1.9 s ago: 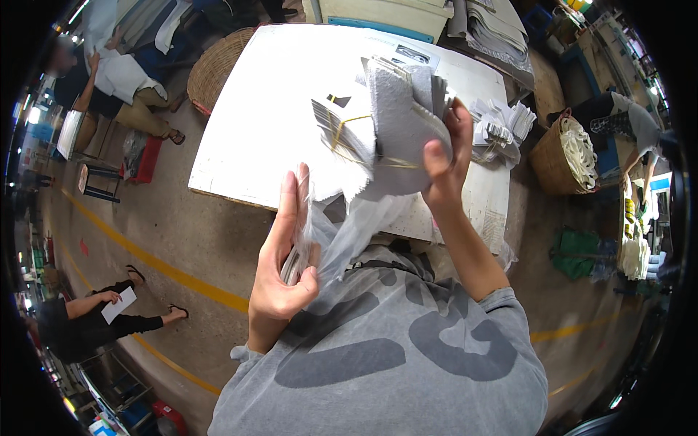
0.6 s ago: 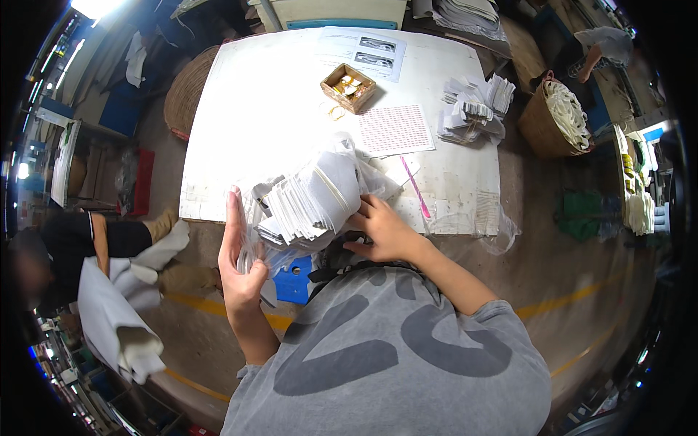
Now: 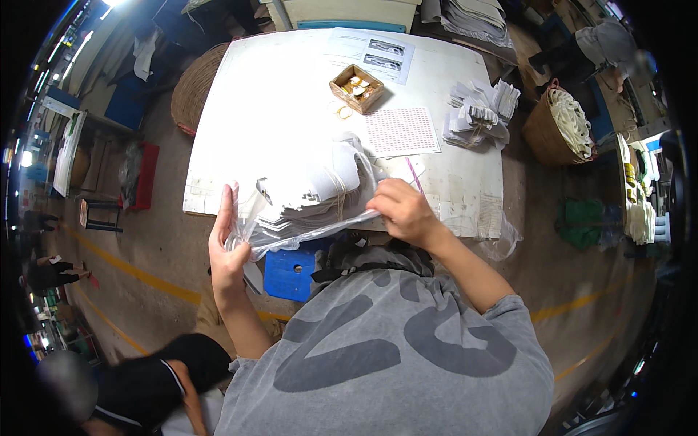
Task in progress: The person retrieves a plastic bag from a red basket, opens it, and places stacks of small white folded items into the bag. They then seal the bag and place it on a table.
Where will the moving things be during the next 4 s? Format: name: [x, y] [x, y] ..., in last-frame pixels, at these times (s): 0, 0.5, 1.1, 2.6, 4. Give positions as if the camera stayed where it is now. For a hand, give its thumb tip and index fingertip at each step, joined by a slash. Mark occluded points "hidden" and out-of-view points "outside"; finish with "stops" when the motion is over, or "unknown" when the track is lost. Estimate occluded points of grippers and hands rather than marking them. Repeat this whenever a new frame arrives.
clear plastic bag: [305, 213] [301, 228] [329, 247] [343, 203] [361, 200]
banded bundle of white pieces: [311, 194] [313, 220] [330, 239] [357, 216] [364, 199]
small stack of white cards: [249, 267] [221, 274] [251, 299] [284, 247] [260, 257]
left hand: [247, 244]/[231, 185] [223, 268]/[192, 178] [273, 309]/[244, 205] [255, 219]/[237, 114] [272, 270]/[245, 173]
right hand: [379, 210]/[375, 207] [417, 263]/[420, 252] [379, 249]/[321, 211] [459, 147]/[463, 177] [497, 126]/[509, 126]

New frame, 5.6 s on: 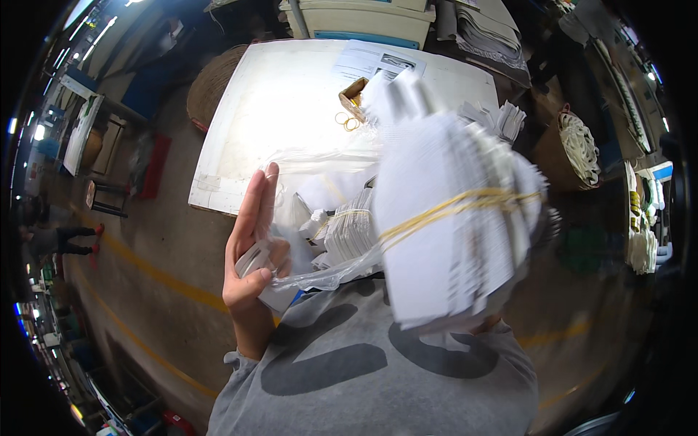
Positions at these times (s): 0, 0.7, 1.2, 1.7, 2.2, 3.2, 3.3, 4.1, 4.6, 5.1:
clear plastic bag: [322, 223] [320, 259] [321, 255] [326, 264] [313, 269] [316, 263] [316, 265] [307, 235] [320, 240] [319, 256]
banded bundle of white pieces: [340, 223] [329, 251] hidden hidden hidden hidden hidden hidden hidden hidden
banded bundle of white pieces: [453, 207] [434, 117] [413, 132] [413, 136] [328, 158] [333, 178] [334, 180] [322, 184] [325, 188] [329, 180]
small stack of white cards: [265, 276] [289, 292] [290, 276] hidden hidden [280, 287] [280, 288] [254, 273] [270, 285] [284, 288]
left hand: [269, 274]/[252, 174] [293, 274]/[294, 183] [292, 246]/[281, 180] [288, 263]/[279, 168] [286, 266]/[276, 169] [279, 269]/[274, 178] [278, 268]/[272, 179] [249, 259]/[248, 177] [265, 270]/[263, 183] [284, 270]/[286, 180]
right hand: [493, 192]/[489, 144] [414, 206]/[406, 181] [420, 190]/[421, 167] [480, 164]/[466, 128] [389, 203]/[385, 112] [414, 206]/[394, 181] [418, 210]/[398, 186] [408, 254]/[405, 248] [385, 181]/[389, 194] [370, 160]/[361, 143]

